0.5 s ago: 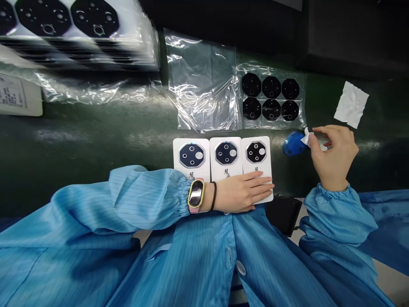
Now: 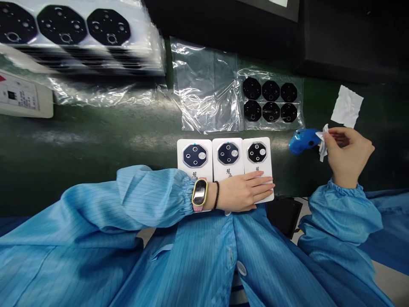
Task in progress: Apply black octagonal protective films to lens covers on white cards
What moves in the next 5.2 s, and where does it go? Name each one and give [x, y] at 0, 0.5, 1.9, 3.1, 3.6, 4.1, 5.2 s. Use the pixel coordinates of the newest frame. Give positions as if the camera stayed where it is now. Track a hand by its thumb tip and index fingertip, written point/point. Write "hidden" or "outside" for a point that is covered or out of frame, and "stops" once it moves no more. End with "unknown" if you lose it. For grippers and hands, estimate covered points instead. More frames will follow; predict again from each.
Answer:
blue octagonal protective film: [308, 138] [306, 140] [294, 142] stops
blue octagonal protective film: [228, 153] [228, 153] [228, 153] [228, 153] [228, 153] [227, 154] [233, 170]
crumpled white wiping cloth: [323, 143] [321, 147] [321, 154] [313, 143] stops
right hand: [322, 135]/[325, 135] [313, 140]/[323, 132] [318, 140]/[320, 122] [230, 136]/[230, 148] [231, 137]/[232, 146] [231, 140]/[228, 145] [239, 171]/[241, 181]

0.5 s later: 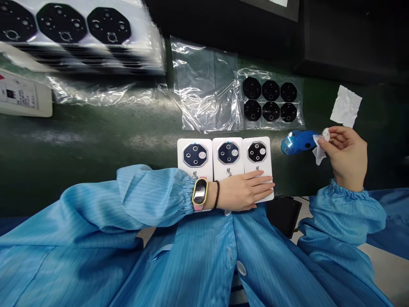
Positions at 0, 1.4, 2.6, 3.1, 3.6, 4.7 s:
blue octagonal protective film: [306, 140] [294, 142] stops
blue octagonal protective film: [228, 153] [228, 153] [228, 153] [228, 153] [228, 153] [233, 170]
crumpled white wiping cloth: [321, 147] [321, 153] [313, 143] stops
right hand: [313, 140]/[323, 131] [317, 140]/[320, 122] [230, 136]/[230, 148] [231, 136]/[232, 145] [232, 139]/[228, 145] [240, 170]/[241, 180]

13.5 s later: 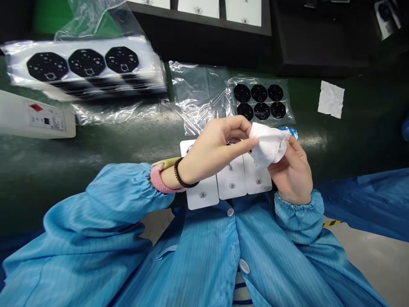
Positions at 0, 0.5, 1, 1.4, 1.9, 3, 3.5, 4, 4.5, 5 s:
crumpled white wiping cloth: [268, 144] [253, 141] [243, 148] [267, 184] [274, 165] [249, 157] [259, 144] [263, 152] [259, 155] [257, 174]
left hand: [261, 141]/[254, 145] [262, 131]/[253, 133] [251, 137]/[253, 140] [278, 188]/[277, 191] [260, 152]/[259, 153] [252, 141]/[253, 150] [260, 142]/[259, 142] [253, 141]/[259, 145] [257, 146]/[259, 154] [266, 156]/[265, 160]
right hand: [282, 141]/[281, 134] [278, 145]/[271, 130] [228, 169]/[234, 117] [242, 145]/[243, 129] [266, 143]/[272, 130] [257, 152]/[265, 132] [255, 142]/[259, 140] [267, 143]/[265, 143] [255, 150]/[258, 144] [266, 160]/[259, 159]

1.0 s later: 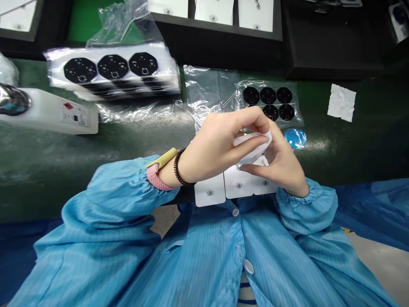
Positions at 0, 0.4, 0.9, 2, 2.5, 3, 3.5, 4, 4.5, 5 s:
crumpled white wiping cloth: [254, 147] [278, 182] [285, 164] [260, 155] [270, 143] [274, 151] [270, 153] [268, 171] [262, 174] [267, 180]
left hand: [262, 137]/[263, 139] [289, 185]/[287, 189] [270, 151]/[269, 152] [263, 141]/[263, 149] [271, 141]/[270, 141] [264, 140]/[270, 145] [268, 145]/[269, 152] [277, 155]/[276, 158] [274, 162]/[276, 175] [272, 169]/[271, 185]
right hand: [238, 167]/[245, 118] [253, 144]/[253, 129] [277, 142]/[283, 131] [267, 151]/[277, 132] [265, 142]/[270, 139] [277, 143]/[276, 142] [265, 149]/[269, 142] [276, 159]/[269, 158] [274, 167]/[269, 166] [260, 174]/[261, 174]

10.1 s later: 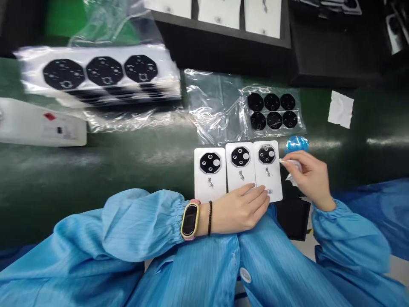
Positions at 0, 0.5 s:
crumpled white wiping cloth: [291, 170] [273, 161]
left hand: [263, 208]/[267, 199] [273, 195]/[280, 185]
right hand: [283, 159]/[281, 164] [273, 159]/[268, 161]

